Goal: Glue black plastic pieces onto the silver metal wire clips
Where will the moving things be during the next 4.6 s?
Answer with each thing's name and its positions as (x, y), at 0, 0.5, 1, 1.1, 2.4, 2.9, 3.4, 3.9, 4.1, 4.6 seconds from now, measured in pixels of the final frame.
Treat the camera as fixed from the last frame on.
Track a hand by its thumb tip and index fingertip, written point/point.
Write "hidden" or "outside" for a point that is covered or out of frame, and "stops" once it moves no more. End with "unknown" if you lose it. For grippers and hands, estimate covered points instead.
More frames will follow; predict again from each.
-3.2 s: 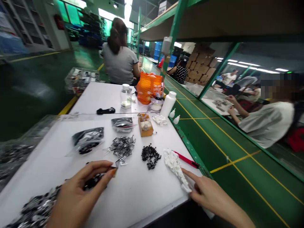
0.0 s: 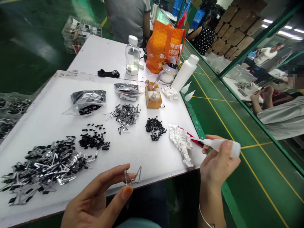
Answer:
white squeeze glue bottle with long nozzle: (223, 147) (212, 143) (215, 207) (210, 200) (205, 189) (205, 187) (211, 188) (204, 188) stops
right hand: (226, 138)/(207, 140) (214, 135)/(200, 137) (240, 215)/(184, 190) (249, 219)/(186, 186) (233, 202)/(186, 178) (231, 201)/(186, 176) (240, 207)/(191, 177) (243, 217)/(186, 177) (238, 209)/(186, 177) (230, 199)/(185, 178)

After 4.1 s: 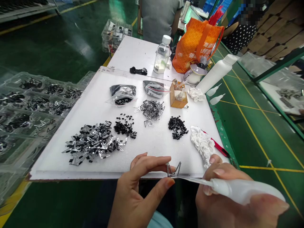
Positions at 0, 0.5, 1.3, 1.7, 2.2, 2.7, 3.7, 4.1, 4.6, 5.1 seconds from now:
white squeeze glue bottle with long nozzle: (242, 191) (244, 191) (256, 193) (253, 191) (254, 192) (248, 189) (215, 150) (145, 131) (144, 130) (183, 159)
silver metal wire clip: (173, 172) (173, 172) (171, 170) (171, 170) (171, 170) (171, 169) (168, 170) (157, 187) (149, 176) (146, 159)
left hand: (171, 176)/(170, 161) (171, 176)/(170, 162) (166, 172)/(165, 159) (166, 173)/(165, 160) (166, 172)/(165, 159) (167, 171)/(165, 158) (165, 173)/(163, 158) (156, 190)/(155, 175) (149, 179)/(145, 162) (144, 157)/(142, 147)
right hand: (290, 222)/(218, 176) (284, 207)/(218, 177) outside/(230, 178) outside/(228, 176) outside/(230, 175) outside/(225, 176) (217, 142)/(205, 136) (142, 135)/(140, 133) (136, 132)/(137, 134) (177, 145)/(174, 146)

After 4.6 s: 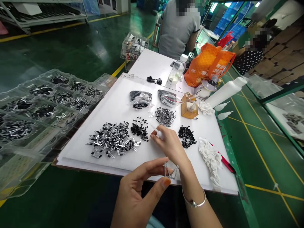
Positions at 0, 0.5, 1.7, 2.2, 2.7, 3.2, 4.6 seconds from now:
white squeeze glue bottle with long nozzle: (160, 134) (200, 163) (209, 175) (202, 177) (202, 177) (203, 177) (204, 178)
silver metal wire clip: (171, 173) (166, 159) (178, 166) (183, 169) (184, 169) (185, 169) (184, 174)
small black plastic piece: hidden (196, 152) (197, 166) (185, 172) (185, 171) (185, 171) (185, 176)
left hand: (171, 175)/(167, 161) (164, 157)/(163, 147) (172, 168)/(181, 161) (175, 169)/(184, 170) (173, 171)/(183, 171) (174, 171)/(184, 170) (178, 175)/(186, 173)
right hand: (152, 135)/(153, 137) (195, 149)/(191, 150) (198, 165)/(200, 167) (183, 172)/(185, 173) (182, 172)/(185, 172) (183, 171)/(184, 172) (188, 170)/(186, 172)

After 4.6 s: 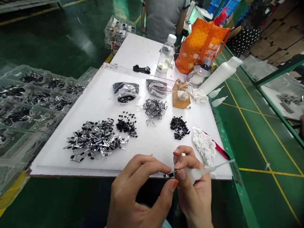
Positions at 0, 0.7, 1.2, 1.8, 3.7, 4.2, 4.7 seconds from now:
white squeeze glue bottle with long nozzle: (193, 175) (195, 95) (207, 92) (212, 163) (186, 175) (190, 140) (186, 140)
silver metal wire clip: (170, 174) (151, 169) (148, 166) (156, 167) (165, 166) (163, 165) (162, 165)
small black plastic piece: (171, 175) (150, 171) (146, 167) (156, 169) (160, 160) (158, 159) (156, 159)
thin metal needle: hidden (184, 92) (192, 91) (183, 158) hidden hidden hidden
left hand: (163, 175)/(171, 174) (140, 169)/(149, 173) (137, 166)/(145, 169) (145, 165)/(154, 171) (168, 160)/(164, 151) unknown
right hand: (175, 169)/(173, 171) (185, 89)/(186, 89) (201, 83)/(197, 90) (220, 142)/(205, 152) (177, 162)/(172, 171) (178, 135)/(178, 135) (178, 137)/(176, 139)

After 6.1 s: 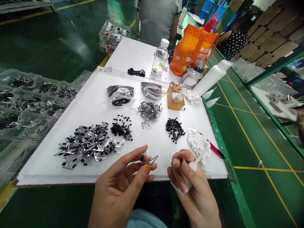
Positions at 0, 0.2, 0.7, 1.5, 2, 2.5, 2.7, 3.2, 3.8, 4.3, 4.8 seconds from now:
white squeeze glue bottle with long nozzle: (188, 174) (185, 175) (182, 180) (179, 180) (179, 179) (181, 177) (183, 172) (184, 174) (186, 176) (193, 99) (189, 95)
silver metal wire clip: (149, 160) (150, 161) (153, 165) (158, 169) (161, 169) (157, 168) (159, 169) (161, 168) (163, 174) (145, 161) (142, 164)
small black plastic piece: (142, 158) (143, 160) (147, 166) (154, 171) (153, 171) (152, 170) (154, 171) (156, 169) (146, 165) (139, 162) (135, 167)
small black plastic piece: (181, 160) (177, 163) (168, 168) (163, 168) (163, 167) (161, 167) (162, 169) (164, 169) (159, 178) (146, 163) (144, 165)
left hand: (149, 165)/(145, 148) (150, 165)/(147, 150) (150, 171)/(151, 154) (151, 175)/(158, 160) (151, 178)/(161, 163) (151, 175)/(157, 158) (153, 177)/(161, 160) (158, 171)/(161, 167) (155, 175)/(162, 175) (144, 163)/(144, 166) (138, 166)/(138, 168)
right hand: (181, 160)/(181, 158) (178, 163)/(176, 160) (167, 169)/(171, 169) (162, 169)/(166, 169) (162, 168)/(167, 160) (166, 164)/(167, 154) (167, 163)/(165, 164) (168, 162)/(167, 166) (167, 170)/(164, 172) (179, 93)/(183, 89) (177, 87)/(179, 94)

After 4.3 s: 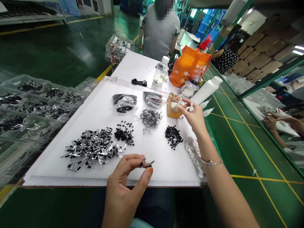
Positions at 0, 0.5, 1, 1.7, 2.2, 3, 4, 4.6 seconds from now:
white squeeze glue bottle with long nozzle: (190, 109) (187, 106) (208, 169) (220, 143) (194, 110) (185, 178) (184, 174) (193, 176)
silver metal wire clip: (147, 164) (144, 166) (152, 170) (150, 167) (145, 171) (165, 178) (161, 169) hidden
small black plastic piece: (142, 165) (139, 168) (147, 173) (144, 171) (139, 174) hidden (154, 166) hidden
small black plastic piece: (148, 165) (146, 167) (154, 169) (152, 167) (147, 170) (163, 180) (163, 170) hidden
thin metal needle: (180, 104) (178, 100) (185, 162) (212, 129) (180, 103) hidden hidden hidden
left hand: (146, 166)/(146, 168) (141, 168)/(141, 169) (146, 169)/(152, 170) (145, 168)/(150, 169) (141, 170)/(145, 172) (154, 178)/(162, 178) (161, 168)/(158, 160) (114, 157)/(112, 148)
right hand: (178, 104)/(182, 100) (176, 99)/(178, 104) (217, 152)/(207, 157) (223, 124)/(215, 124) (180, 104)/(183, 98) (170, 172)/(167, 175) (177, 161)/(171, 167) (185, 160)/(182, 162)

